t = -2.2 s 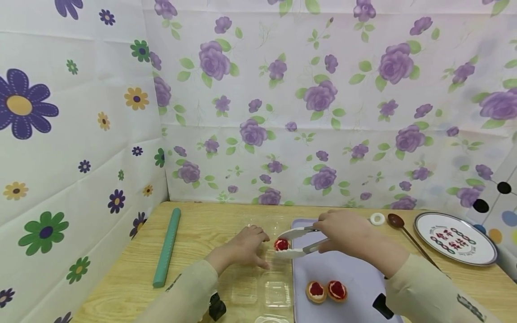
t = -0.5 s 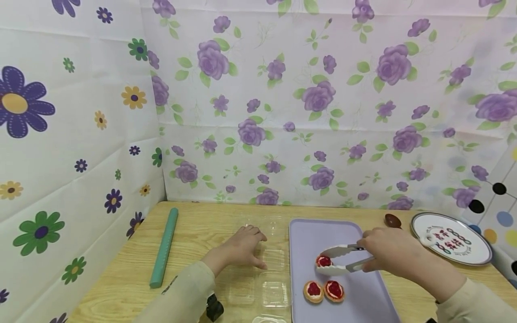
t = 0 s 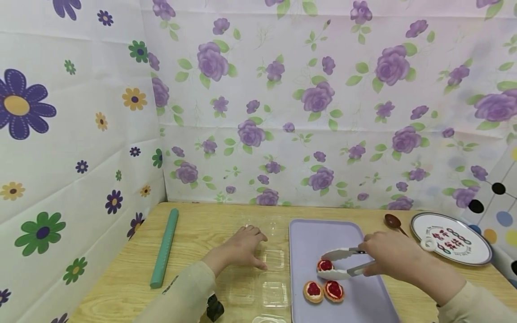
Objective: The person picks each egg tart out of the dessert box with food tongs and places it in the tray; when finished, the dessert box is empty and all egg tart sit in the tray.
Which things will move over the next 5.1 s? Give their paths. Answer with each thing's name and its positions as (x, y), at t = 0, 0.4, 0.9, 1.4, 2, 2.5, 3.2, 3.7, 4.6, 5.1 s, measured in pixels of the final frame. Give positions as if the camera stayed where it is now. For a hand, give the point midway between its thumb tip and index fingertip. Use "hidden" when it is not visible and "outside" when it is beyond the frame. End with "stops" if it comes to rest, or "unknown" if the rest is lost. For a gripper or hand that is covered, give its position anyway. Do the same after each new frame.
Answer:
white-tipped food tongs: (358, 261) (360, 262) (365, 260) (364, 249) (341, 242) (315, 235) (283, 235) (273, 234) (265, 235) (264, 236)
left hand: (264, 251) (265, 251) (256, 241) (239, 234) (232, 242) (232, 246) stops
right hand: (359, 264) (359, 265) (365, 263) (363, 252) (338, 242) (313, 235) (283, 234) (276, 233) (268, 235) (268, 237)

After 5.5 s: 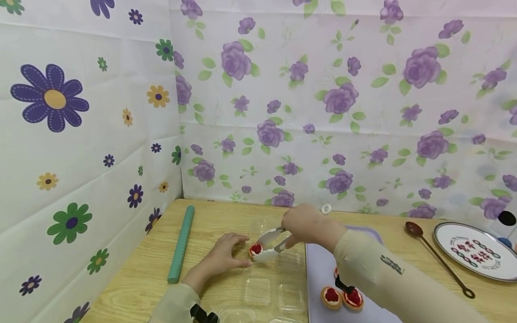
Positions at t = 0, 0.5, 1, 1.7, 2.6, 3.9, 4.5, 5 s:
white-tipped food tongs: (282, 238) (284, 237) (281, 239) (283, 239) (304, 232) (348, 247) (353, 260) (352, 261)
egg tart with red topping: (256, 251) (258, 249) (256, 251) (257, 250) (275, 240) (314, 251) (320, 265) (318, 268)
right hand: (286, 239) (288, 238) (285, 239) (286, 240) (307, 233) (351, 250) (356, 261) (354, 263)

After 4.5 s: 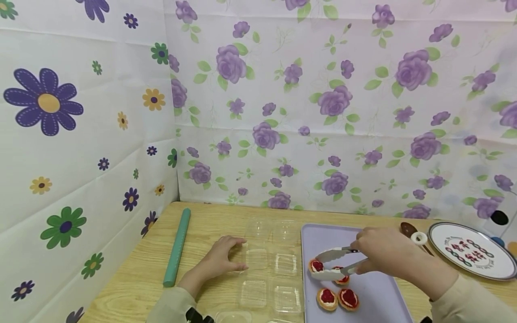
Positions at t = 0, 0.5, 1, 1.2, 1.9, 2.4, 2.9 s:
white-tipped food tongs: (348, 260) (347, 262) (350, 265) (355, 269) (363, 278) (373, 275) (387, 269)
right hand: (351, 262) (349, 264) (352, 267) (354, 271) (364, 281) (376, 279) (395, 273)

